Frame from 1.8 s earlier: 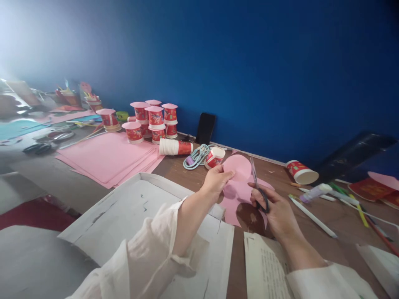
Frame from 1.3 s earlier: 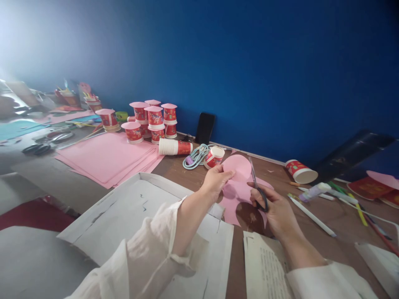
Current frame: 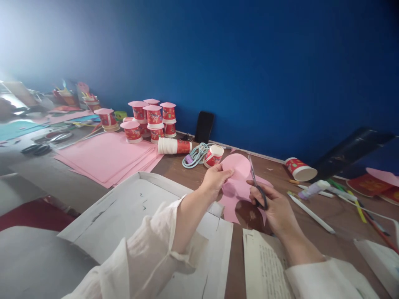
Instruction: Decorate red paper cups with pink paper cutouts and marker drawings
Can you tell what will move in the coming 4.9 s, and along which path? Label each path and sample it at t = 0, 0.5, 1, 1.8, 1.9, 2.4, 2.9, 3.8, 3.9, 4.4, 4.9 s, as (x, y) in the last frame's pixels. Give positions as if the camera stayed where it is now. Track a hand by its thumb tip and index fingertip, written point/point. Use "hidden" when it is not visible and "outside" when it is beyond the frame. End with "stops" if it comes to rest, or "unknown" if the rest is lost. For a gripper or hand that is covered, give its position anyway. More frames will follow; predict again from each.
black-handled scissors: (257, 189) (258, 188) (258, 187) (265, 186) (265, 183) (262, 184) (261, 185) (260, 184) (262, 183) (254, 184) (251, 187)
right hand: (250, 187)/(247, 183) (249, 187)/(247, 183) (251, 186)/(249, 182) (263, 192)/(266, 186) (264, 189)/(266, 183) (260, 187)/(260, 181) (258, 187)/(258, 180) (256, 186)/(254, 178) (258, 185)/(256, 178) (253, 186)/(248, 180) (249, 189)/(244, 182)

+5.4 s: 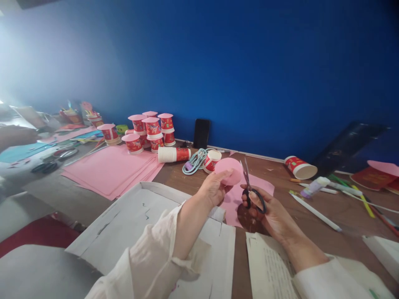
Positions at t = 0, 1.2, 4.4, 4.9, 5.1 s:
pink paper circle: (229, 171) (218, 162) (240, 195) stops
black-handled scissors: (249, 189) (280, 190) (284, 194) stops
left hand: (233, 169)/(229, 167) (222, 163)/(218, 163) (236, 194)/(238, 181) (234, 192)/(235, 179) (233, 191)/(235, 179)
right hand: (248, 191)/(243, 186) (276, 194)/(280, 194) unknown

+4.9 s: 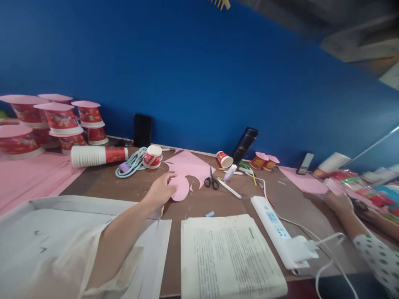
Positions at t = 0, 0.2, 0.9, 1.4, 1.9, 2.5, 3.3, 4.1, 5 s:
pink paper circle: (179, 188) (179, 186) (174, 170) (182, 155) (179, 154) (180, 158) stops
black-handled scissors: (211, 180) (211, 180) (207, 173) (197, 174) (196, 178) stops
left hand: (173, 186)/(175, 174) (173, 185)/(175, 174) (172, 174)/(171, 172) (180, 159)/(176, 162) (178, 158)/(174, 162) (184, 162)/(182, 162) (187, 164)/(187, 161) stops

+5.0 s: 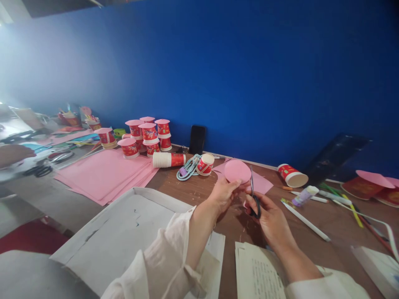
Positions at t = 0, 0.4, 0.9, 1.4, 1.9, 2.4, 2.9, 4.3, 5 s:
black-handled scissors: (253, 197) (258, 196) (251, 201) (250, 201) (242, 204) (240, 205) stops
left hand: (245, 179)/(243, 175) (242, 177)/(238, 174) (235, 171)/(231, 175) (231, 168)/(227, 173) (231, 168)/(228, 174) (233, 168)/(229, 176) (232, 169)/(228, 176) (235, 172)/(229, 178) (234, 174)/(229, 178)
right hand: (247, 197)/(245, 192) (250, 195)/(248, 192) (243, 198)/(240, 195) (244, 199)/(241, 196) (241, 200)/(238, 198) (240, 202)/(238, 199) (240, 202)/(239, 200) (240, 205)/(238, 201) (240, 207)/(239, 201)

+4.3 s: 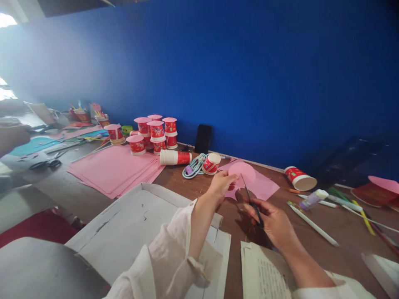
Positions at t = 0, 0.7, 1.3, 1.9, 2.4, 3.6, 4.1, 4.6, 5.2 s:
pink paper circle: (242, 174) (240, 175) (237, 175) (252, 184) (257, 204) (250, 209) stops
black-handled scissors: (252, 203) (251, 204) (279, 209) (273, 213) (275, 217) stops
purple and white glue stick: (314, 199) (314, 199) (314, 199) (314, 199) (314, 199) (314, 199) (319, 192) (290, 209) (265, 208)
left hand: (242, 172)/(235, 177) (241, 174)/(235, 178) (238, 173)/(232, 177) (251, 186)/(245, 186) (252, 206)/(252, 199) (261, 204)/(252, 211) (262, 204)/(249, 211) (256, 204)/(247, 209) (256, 202)/(247, 209)
right hand: (246, 205)/(243, 201) (247, 207)/(245, 201) (273, 210)/(279, 211) (278, 220)/(273, 215) (259, 203)/(261, 196) (319, 195)/(341, 198) (309, 192)/(318, 193) (282, 210)/(285, 205) (261, 207)/(262, 206)

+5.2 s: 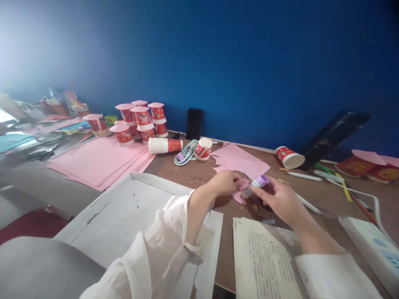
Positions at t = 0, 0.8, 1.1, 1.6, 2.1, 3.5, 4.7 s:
pink paper circle: (241, 191) (240, 194) (240, 194) (240, 195) (241, 191) (240, 190) (259, 179)
purple and white glue stick: (255, 186) (250, 187) (251, 188) (248, 189) (252, 192) hidden (320, 184)
left hand: (247, 182)/(239, 189) (245, 183)/(239, 189) (248, 183)/(239, 190) (244, 184)/(240, 190) (243, 184)/(239, 190) (243, 183)/(236, 190) (254, 179)/(259, 176)
right hand: (251, 186)/(252, 185) (245, 189)/(248, 186) (244, 195)/(246, 191) (244, 196)/(243, 194) (244, 202)/(249, 206) (325, 183)/(314, 180) (257, 174)/(263, 181)

